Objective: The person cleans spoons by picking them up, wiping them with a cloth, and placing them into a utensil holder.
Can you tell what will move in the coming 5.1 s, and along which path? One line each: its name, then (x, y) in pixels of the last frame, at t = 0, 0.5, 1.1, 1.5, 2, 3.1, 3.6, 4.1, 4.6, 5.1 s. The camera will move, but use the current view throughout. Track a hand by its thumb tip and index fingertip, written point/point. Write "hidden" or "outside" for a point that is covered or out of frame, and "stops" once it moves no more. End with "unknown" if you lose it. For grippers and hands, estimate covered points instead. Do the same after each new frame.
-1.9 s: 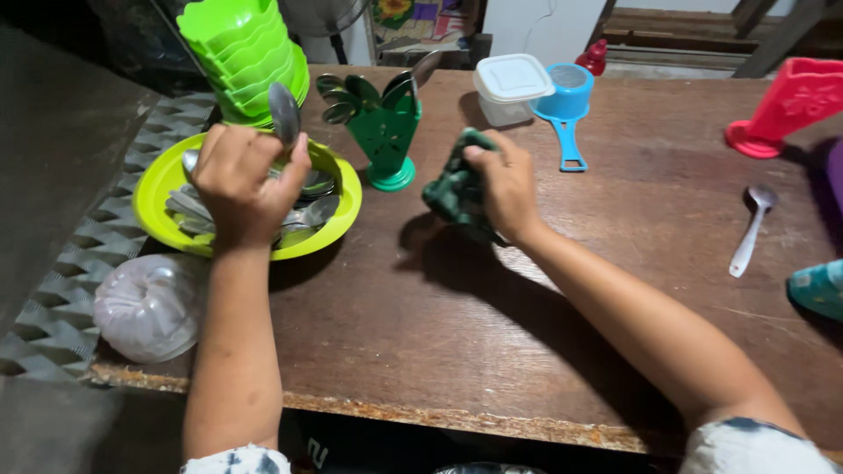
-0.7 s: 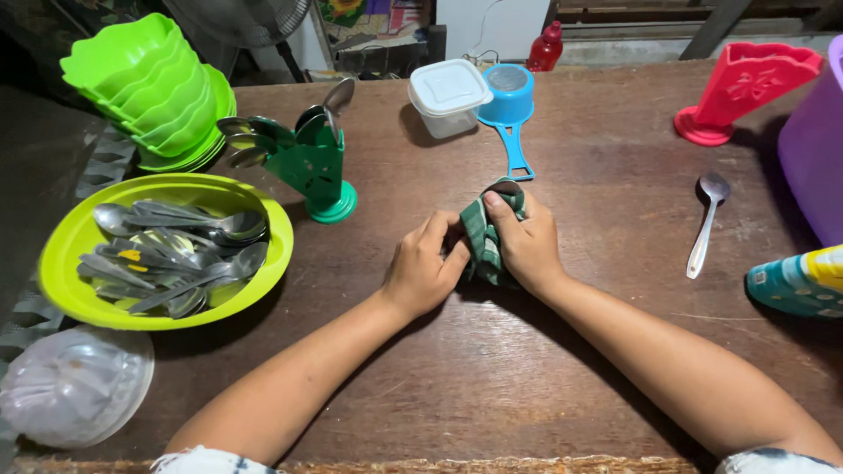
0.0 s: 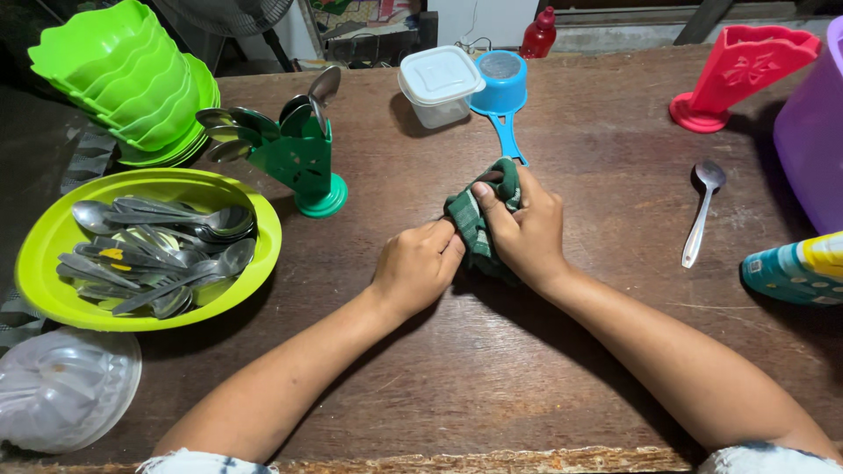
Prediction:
green checked cloth: (474, 224) (478, 226) (481, 221) (483, 216) (499, 193) (479, 232) (489, 249) (495, 261) (491, 236) (476, 237)
metal spoon: (469, 211) (463, 214) (455, 217) (455, 219) (454, 213) hidden hidden hidden hidden (470, 184)
left hand: (462, 236)/(454, 239) (460, 234)/(448, 240) (459, 232)/(442, 241) (458, 231)/(438, 241) (454, 229)/(435, 243) (456, 247)/(444, 251) (457, 252)/(441, 255) (459, 261)/(434, 267) (454, 242)/(449, 241) (448, 238)/(438, 212)
right hand: (480, 185)/(488, 180) (481, 180)/(492, 179) (483, 179)/(496, 183) (487, 180)/(496, 179) (511, 159)/(518, 148) (471, 198)/(473, 205) (477, 213)/(480, 224) (481, 222)/(484, 239) (477, 200)/(482, 210) (469, 202)/(473, 207)

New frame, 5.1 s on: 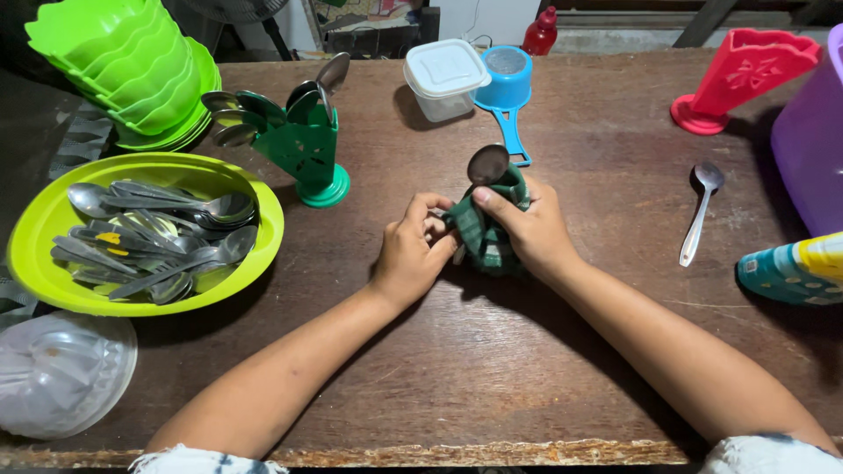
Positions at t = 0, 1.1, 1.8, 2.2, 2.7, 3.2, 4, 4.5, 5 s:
metal spoon: (479, 178) (439, 202) (420, 190) (413, 187) (409, 177) (408, 184) (424, 190) (424, 193) (417, 178)
left hand: (456, 231)/(447, 204) (433, 190)/(445, 202) (401, 167)/(412, 173) (393, 162)/(401, 167) (425, 189)/(410, 165) (423, 192)/(408, 167) (439, 206)/(428, 187) (442, 206)/(433, 191) (428, 190)/(421, 169)
right hand: (479, 195)/(482, 201) (468, 236)/(466, 220) (466, 242)/(471, 229) (469, 238)/(473, 226) (474, 227)/(483, 223) (478, 224)/(485, 222) (487, 233)/(478, 219) (482, 228)/(486, 221) (495, 213)/(492, 212)

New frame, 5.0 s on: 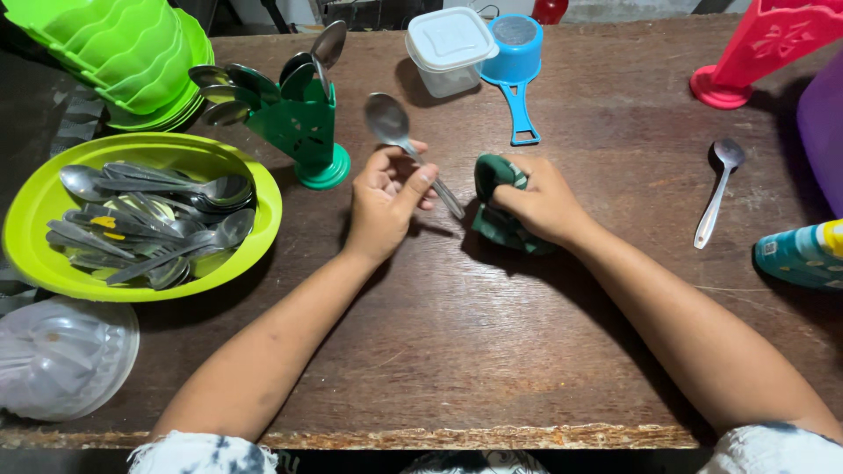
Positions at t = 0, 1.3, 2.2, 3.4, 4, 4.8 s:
green checked cloth: (498, 204) (603, 176) (602, 175) (586, 177) (605, 169) (592, 175)
metal spoon: (416, 158) (463, 189) (463, 186) (465, 185) (466, 190) (468, 198)
left hand: (428, 170)/(421, 148) (460, 212)/(465, 195) (460, 205)/(463, 188) (462, 211)/(470, 191) (463, 209)/(473, 189) (462, 215)/(471, 200)
right hand: (498, 194)/(495, 194) (504, 159)/(506, 158) (498, 161)/(503, 137) (480, 182)/(480, 166) (499, 160)/(502, 142) (487, 188)/(490, 167)

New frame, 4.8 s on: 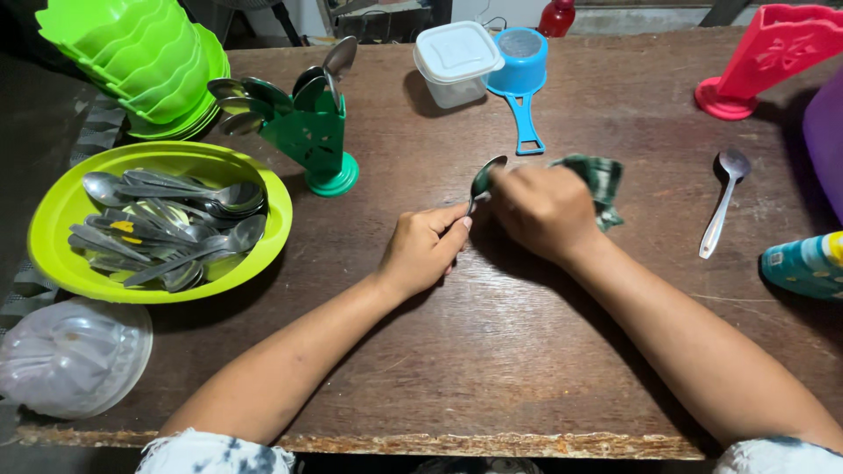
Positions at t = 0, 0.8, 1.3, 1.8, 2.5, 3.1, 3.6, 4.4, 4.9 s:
green checked cloth: (595, 182) (583, 179) (588, 177) (594, 178) (592, 180) (572, 180) (576, 178) (580, 192) (468, 271)
metal spoon: (473, 204) (474, 197) (461, 185) (464, 197) (466, 202) (458, 206) (459, 204) (443, 169) (423, 153)
left hand: (466, 221)/(476, 206) (469, 219)/(477, 201) (459, 204)/(459, 187) (462, 212)/(461, 194) (463, 218)/(463, 200) (458, 218)/(459, 202) (459, 217)/(460, 201) (448, 193)/(436, 191) (422, 182)/(416, 172)
right hand: (491, 194)/(494, 173) (487, 202)/(487, 181) (489, 193)/(494, 173) (496, 181)/(501, 162) (495, 175)/(502, 155) (476, 218)/(479, 192) (479, 217)/(478, 190) (477, 191)/(479, 178) (451, 127)/(446, 125)

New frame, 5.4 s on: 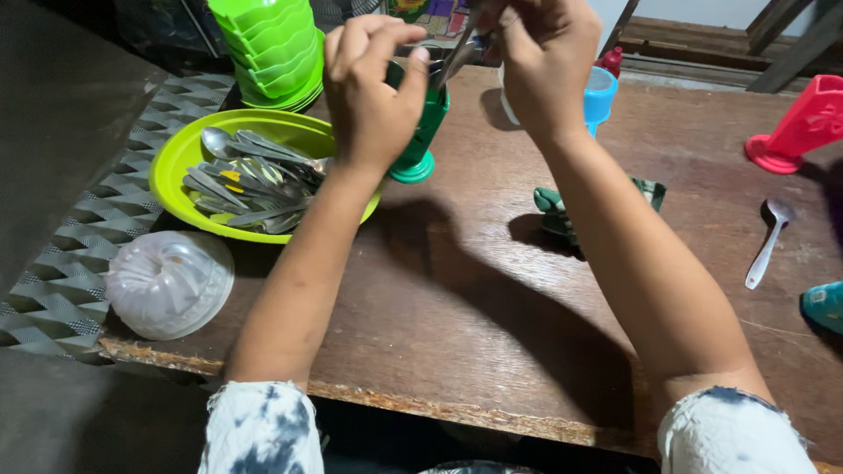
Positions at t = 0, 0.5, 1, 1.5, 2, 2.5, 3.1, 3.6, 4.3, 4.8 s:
green checked cloth: (569, 215) (569, 215) (569, 215) (569, 215) (569, 215) (569, 215) (569, 215) (569, 215) (569, 215) (608, 211)
metal spoon: (458, 53) (446, 74) hidden hidden hidden hidden hidden hidden hidden hidden
metal spoon: hidden hidden hidden hidden hidden hidden (308, 158) (311, 165) (350, 165) (532, 153)
left hand: (421, 54)/(417, 35) (412, 79)/(425, 44) (360, 107)/(376, 37) (386, 96)/(384, 46) (407, 91)/(410, 49) (402, 63)/(374, 19) (281, 149)/(282, 140) (294, 164)/(293, 157) (307, 163)/(311, 158) (516, 173)/(520, 161)
right hand: outside/(491, 7) (448, 87)/(461, 85) (441, 80)/(444, 70) (429, 86)/(443, 14) (439, 86)/(457, 12) (459, 87)/(507, 15) (344, 164)/(332, 147) (335, 147)/(330, 139) (420, 151)/(417, 140) (553, 238)/(563, 194)

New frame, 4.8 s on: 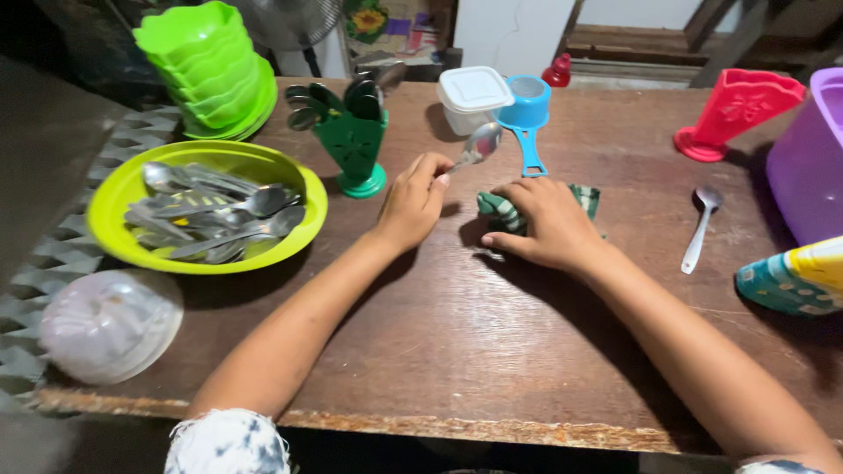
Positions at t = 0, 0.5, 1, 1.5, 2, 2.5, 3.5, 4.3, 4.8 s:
green checked cloth: (527, 211) (541, 211) (525, 222) (524, 218) (538, 207) (589, 224) (595, 219) (600, 217) (602, 219)
metal spoon: (461, 161) (466, 198) (488, 229) (486, 229) (484, 217) (483, 218) (482, 220) stops
left hand: (449, 181)/(451, 169) (455, 209)/(460, 207) (483, 236)/(484, 234) (479, 233)/(481, 232) (474, 228)/(477, 229) (474, 231)/(481, 221) (474, 231)/(479, 226) stops
right hand: (489, 240)/(494, 197) (535, 200)/(556, 174) (505, 223)/(514, 196) (509, 211)/(519, 186) (529, 194)/(556, 164) (502, 218)/(501, 200) (506, 218)/(504, 197) (502, 217)/(508, 192) (507, 208)/(511, 187)

